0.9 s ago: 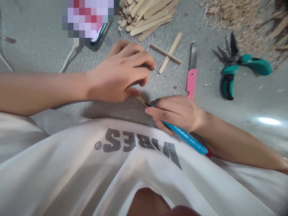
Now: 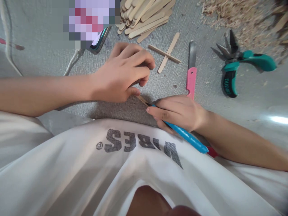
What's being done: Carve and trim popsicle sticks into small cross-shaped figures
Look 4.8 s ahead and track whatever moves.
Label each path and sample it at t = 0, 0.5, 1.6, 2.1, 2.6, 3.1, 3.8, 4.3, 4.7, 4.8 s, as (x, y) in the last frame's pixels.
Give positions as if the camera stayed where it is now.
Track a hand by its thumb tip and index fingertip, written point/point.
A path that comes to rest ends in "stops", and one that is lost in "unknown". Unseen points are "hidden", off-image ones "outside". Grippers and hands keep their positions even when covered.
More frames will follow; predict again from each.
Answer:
blue utility knife: (177, 129) (178, 130) (172, 129) (173, 128) (176, 126) (177, 125) (200, 117) (209, 80) outside (212, 68)
wooden popsicle stick: (140, 98) (141, 98) (140, 97) (139, 96) (138, 96) (137, 95) (133, 91) (133, 74) (140, 53) (151, 53)
left hand: (138, 87)/(140, 87) (137, 88)/(139, 87) (132, 97)/(127, 99) (135, 109)/(148, 86) (137, 110)/(144, 87) (133, 108)/(146, 87) (130, 112)/(136, 85) (141, 90)/(136, 82) (161, 66)/(140, 73) (184, 66)/(150, 77)
right hand: (155, 113)/(146, 112) (154, 114)/(147, 114) (150, 115)/(144, 111) (152, 112)/(143, 110) (155, 111)/(146, 109) (156, 111)/(146, 108) (167, 102)/(166, 100) (172, 118)/(260, 54) unknown

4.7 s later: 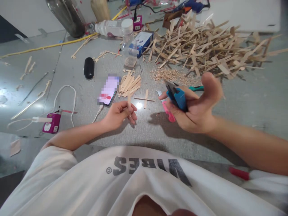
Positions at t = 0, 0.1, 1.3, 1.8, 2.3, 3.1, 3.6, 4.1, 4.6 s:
blue utility knife: (176, 97) (166, 103) (160, 113) (161, 112) (160, 111) (160, 112) (159, 116) (160, 118) (160, 120)
wooden popsicle stick: (130, 105) (133, 105) (141, 109) (141, 109) (141, 109) (141, 109) (142, 112) (145, 114) (145, 115)
left hand: (138, 109)/(134, 112) (143, 108)/(139, 113) (145, 112)/(140, 92) (143, 112)/(132, 91) (142, 111)/(134, 90) (142, 111)/(138, 91) (143, 114)/(142, 96) (147, 117)/(146, 99) (144, 121)/(145, 103)
right hand: (166, 109)/(183, 84) (161, 108)/(157, 91) (157, 117)/(154, 105) (159, 116)/(153, 105) (158, 116)/(155, 104) (160, 116)/(152, 105) (158, 117)/(159, 114) (158, 119)/(161, 119) (162, 121)/(161, 120)

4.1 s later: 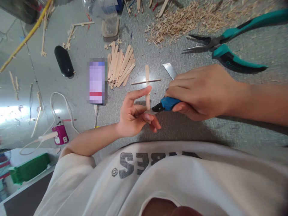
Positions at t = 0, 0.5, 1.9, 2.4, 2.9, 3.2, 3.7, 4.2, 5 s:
blue utility knife: (172, 104) (172, 107) (171, 94) stops
wooden popsicle stick: (148, 107) (148, 111) (142, 101) (143, 102) (146, 103) (144, 103) stops
left hand: (152, 114)/(146, 83) (148, 121)/(145, 91) (146, 107)/(137, 76) (142, 106)/(135, 78) (150, 108)/(141, 77) (146, 107)/(140, 76) (145, 106)/(138, 75) (145, 108)/(134, 75) (145, 107)/(134, 75)
right hand: (169, 109)/(174, 101) (176, 113)/(174, 105) (171, 101)/(170, 89) (169, 102)/(172, 91) (166, 104)/(171, 96) (170, 104)/(169, 91) (171, 103)/(173, 91) (166, 102)/(171, 91) (170, 102)/(171, 91)

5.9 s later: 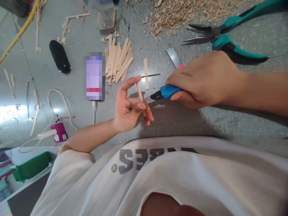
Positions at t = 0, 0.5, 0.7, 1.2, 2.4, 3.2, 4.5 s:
left hand: (142, 102)/(129, 69) (143, 102)/(130, 69) (142, 102)/(130, 71) (145, 100)/(129, 70) (141, 98)/(128, 69) (140, 104)/(137, 70) (141, 94)/(131, 68)
right hand: (166, 98)/(170, 86) (166, 97)/(170, 86) (165, 97)/(170, 86) (164, 96)/(170, 88) (162, 95)/(164, 85) (168, 98)/(177, 91) (164, 102)/(163, 83)

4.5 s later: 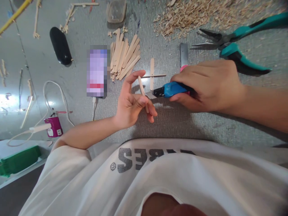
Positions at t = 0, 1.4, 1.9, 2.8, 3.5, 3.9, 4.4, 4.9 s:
blue utility knife: (175, 89) (179, 91) (178, 90) (179, 91) (175, 94) (181, 89) (181, 91) (183, 94)
wooden popsicle stick: (143, 92) (147, 95) (147, 95) (148, 97) (149, 97) (148, 96) (149, 97) (150, 100)
left hand: (148, 93)/(137, 66) (152, 103)/(154, 72) (152, 103)/(154, 72) (154, 104)/(157, 77) (160, 103)/(162, 81) (158, 101)/(156, 77) (156, 101)/(157, 77) (160, 108)/(161, 84)
right hand: (168, 103)/(167, 85) (174, 101)/(171, 91) (173, 100)/(173, 89) (176, 98)/(176, 93) (172, 99)/(181, 101) (179, 97)/(178, 92) (178, 99)/(176, 91) (178, 102)/(184, 98)

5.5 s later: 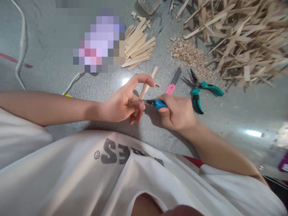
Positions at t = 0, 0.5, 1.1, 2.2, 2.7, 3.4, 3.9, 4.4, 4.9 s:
blue utility knife: (161, 104) (162, 102) (163, 102) (165, 102) (166, 104) (166, 103) (167, 103) (166, 104) (163, 110)
wooden popsicle stick: (141, 97) (143, 95) (142, 94) (143, 95) (145, 98) (144, 98) (144, 98) (144, 100) (142, 105)
left hand: (153, 104)/(151, 88) (150, 102)/(152, 83) (150, 99)/(152, 78) (152, 98)/(153, 78) (150, 105)/(160, 81) (151, 108)/(159, 82) (153, 111)/(159, 79) (150, 110)/(160, 86) (150, 117)/(157, 99)
right hand: (157, 110)/(155, 105) (153, 111)/(155, 100) (157, 110)/(156, 99) (160, 109)/(157, 99) (164, 111)/(158, 104) (163, 109)/(159, 103) (165, 108)/(159, 103) (166, 109)/(159, 106) (161, 113)/(160, 112)

